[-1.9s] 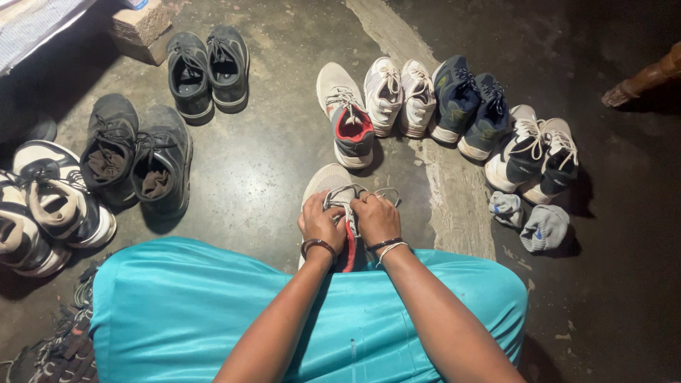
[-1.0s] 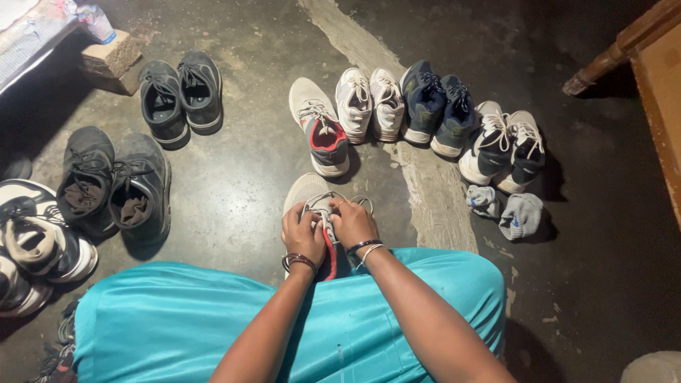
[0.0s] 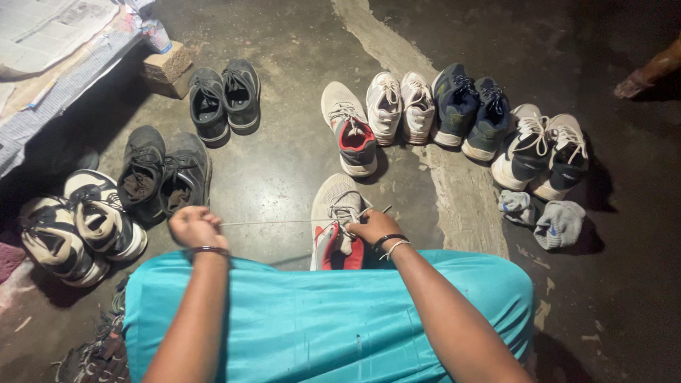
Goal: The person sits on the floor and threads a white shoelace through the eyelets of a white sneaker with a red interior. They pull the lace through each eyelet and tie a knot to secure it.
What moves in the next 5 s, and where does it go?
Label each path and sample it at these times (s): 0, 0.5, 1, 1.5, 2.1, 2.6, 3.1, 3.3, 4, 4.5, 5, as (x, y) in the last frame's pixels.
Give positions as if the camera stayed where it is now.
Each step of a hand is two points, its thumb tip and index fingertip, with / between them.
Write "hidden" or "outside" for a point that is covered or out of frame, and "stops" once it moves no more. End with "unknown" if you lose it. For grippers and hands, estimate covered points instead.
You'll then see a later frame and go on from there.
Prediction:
white shoelace: (319, 220) (331, 219) (329, 220) (326, 220) (337, 217) (338, 210) (346, 213) (338, 222) (336, 223) (343, 214) (331, 215)
left hand: (195, 209)/(189, 209) (280, 217)/(273, 203) (290, 216)/(295, 219) (253, 217)/(258, 219) (345, 204)/(339, 202) (256, 223)/(250, 225) (308, 219)/(312, 203) (331, 211)/(331, 205) (326, 216)/(327, 208) (336, 239)/(311, 218) (315, 227)/(316, 220)
right hand: (346, 227)/(362, 217) (347, 232)/(353, 206) (348, 236)/(352, 208) (350, 233)/(361, 213) (343, 217)/(338, 195) (388, 185)/(384, 194) (364, 185)/(363, 181) (337, 210)/(335, 203) (339, 212)/(339, 211) (405, 156)/(410, 156) (338, 214)/(338, 211)

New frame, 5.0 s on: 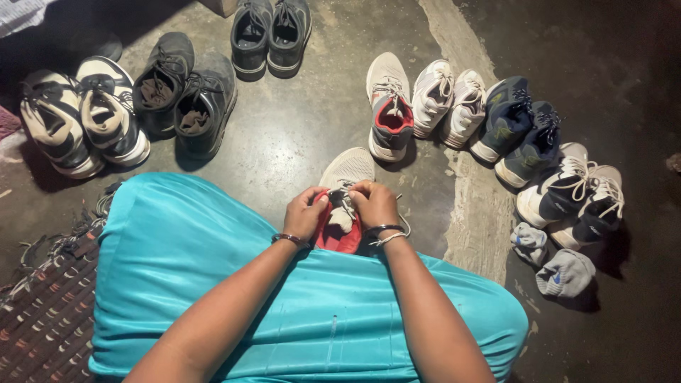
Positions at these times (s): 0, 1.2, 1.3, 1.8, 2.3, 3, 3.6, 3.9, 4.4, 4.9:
white shoelace: (345, 193) (348, 190) (347, 186) (362, 186) (380, 176) (387, 192) (357, 189) (352, 189) (352, 191) (365, 192)
left hand: (325, 199)/(328, 192) (338, 186)/(339, 186) (341, 180)/(342, 180) (344, 214)/(331, 184) (330, 214)/(333, 192) (327, 213)/(335, 193) (332, 210)/(340, 195) (331, 211)/(342, 196) (331, 210)/(339, 197) (343, 207)/(348, 199)
right hand: (352, 193)/(352, 191) (349, 191)/(345, 181) (350, 188)/(348, 178) (388, 157)/(387, 158) (504, 139)/(504, 143) (539, 164)/(543, 158) (377, 176)/(369, 171) (348, 195)/(348, 190) (358, 187)/(361, 183) (410, 170)/(418, 163)

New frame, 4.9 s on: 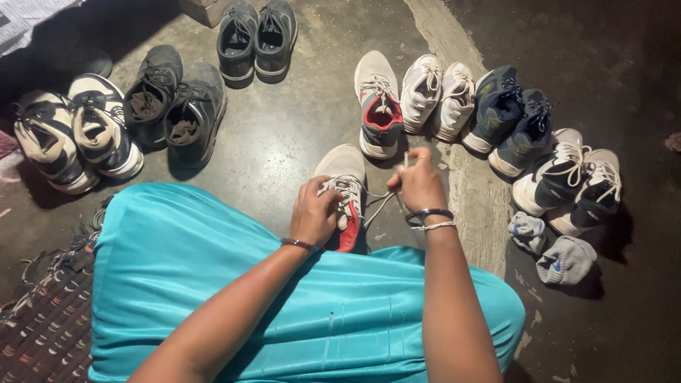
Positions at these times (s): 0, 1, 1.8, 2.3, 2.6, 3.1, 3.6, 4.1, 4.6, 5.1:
white shoelace: (356, 191) (351, 193) (349, 191) (350, 192) (344, 190) (332, 193) (339, 190) (335, 193) (332, 191) (341, 186)
left hand: (335, 208)/(340, 199) (350, 212)/(351, 202) (349, 210)/(348, 199) (338, 196)/(336, 193) (305, 172)/(309, 175) (176, 159)/(182, 157) (334, 199)/(329, 188) (310, 190)/(310, 196) (291, 185)/(291, 192) (334, 176)/(326, 170)
right hand: (401, 167)/(407, 159) (358, 205)/(360, 199) (358, 200)/(356, 196) (371, 196)/(367, 184) (372, 181)/(368, 174) (377, 180)/(375, 174) (364, 196)/(361, 183) (352, 203)/(354, 183) (354, 206)/(362, 187) (334, 203)/(331, 173)

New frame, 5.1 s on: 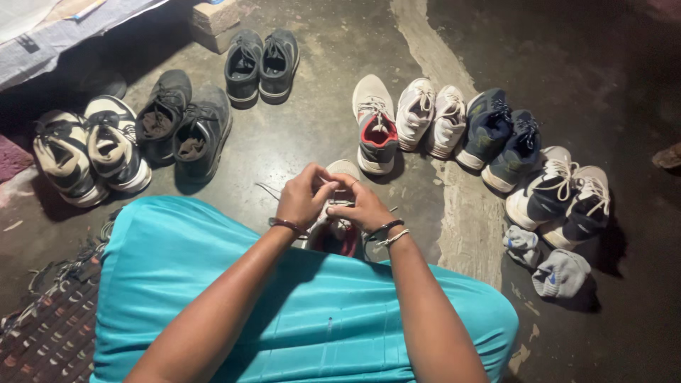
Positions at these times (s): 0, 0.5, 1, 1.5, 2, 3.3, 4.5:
left hand: (332, 184)/(325, 179) (291, 188)/(286, 187) (313, 178)/(317, 172) (340, 213)/(328, 186) (326, 221)/(318, 199) (323, 211)/(324, 205) (228, 183)/(224, 184)
right hand: (332, 210)/(330, 182) (391, 178)/(388, 181) (372, 179)/(371, 168) (441, 147)/(442, 138) (343, 201)/(345, 196) (332, 202)/(335, 194) (379, 186)/(378, 184)

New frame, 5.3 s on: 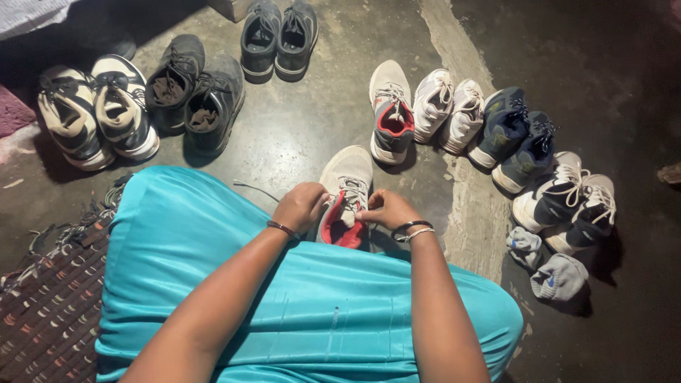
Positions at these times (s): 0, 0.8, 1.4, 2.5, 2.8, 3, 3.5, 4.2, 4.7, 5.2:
white shoelace: (348, 189) (337, 188) (350, 190) (359, 189) (366, 199) (366, 199) (367, 197) (358, 190) (360, 192) (342, 187)
left hand: (327, 195)/(324, 195) (278, 170)/(284, 175) (344, 157)/(342, 159) (317, 157)/(321, 150) (368, 184)/(366, 178) (370, 182)/(367, 175) (354, 209)/(356, 204) (359, 212)/(358, 204) (352, 203)/(348, 200) (247, 152)/(245, 154)
right hand: (359, 217)/(370, 209) (361, 216)/(369, 207) (379, 180)/(377, 165) (388, 180)/(395, 170) (369, 187)/(365, 176) (370, 186)/(367, 176) (393, 191)/(393, 186) (369, 207)/(367, 200) (382, 195)/(379, 185) (377, 196)/(378, 189)

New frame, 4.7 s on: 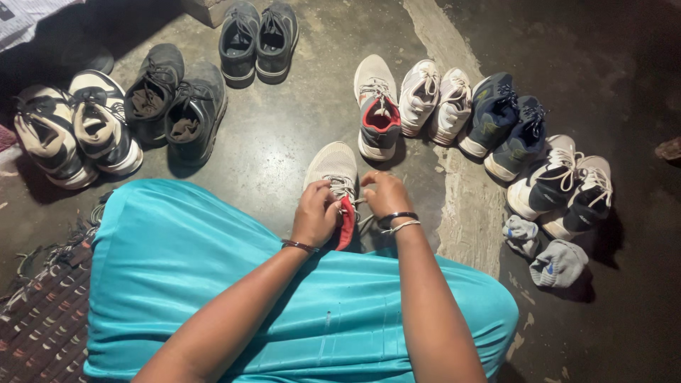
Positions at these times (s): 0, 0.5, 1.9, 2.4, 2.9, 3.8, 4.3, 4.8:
white shoelace: (345, 190) (328, 186) (334, 188) (331, 183) (347, 180) (353, 187) (346, 182) (338, 178)
left hand: (337, 202)/(333, 199) (227, 158)/(225, 160) (327, 209)/(317, 194) (316, 196)/(304, 192) (360, 145)/(358, 142) (351, 181)/(353, 171) (328, 213)/(320, 186) (317, 200)/(312, 187)
right hand: (368, 191)/(364, 182) (365, 192)/(365, 185) (347, 214)/(358, 190) (347, 205)/(363, 187) (372, 166)/(364, 165) (361, 182)/(355, 175) (371, 170)/(368, 167) (334, 196)/(335, 195)

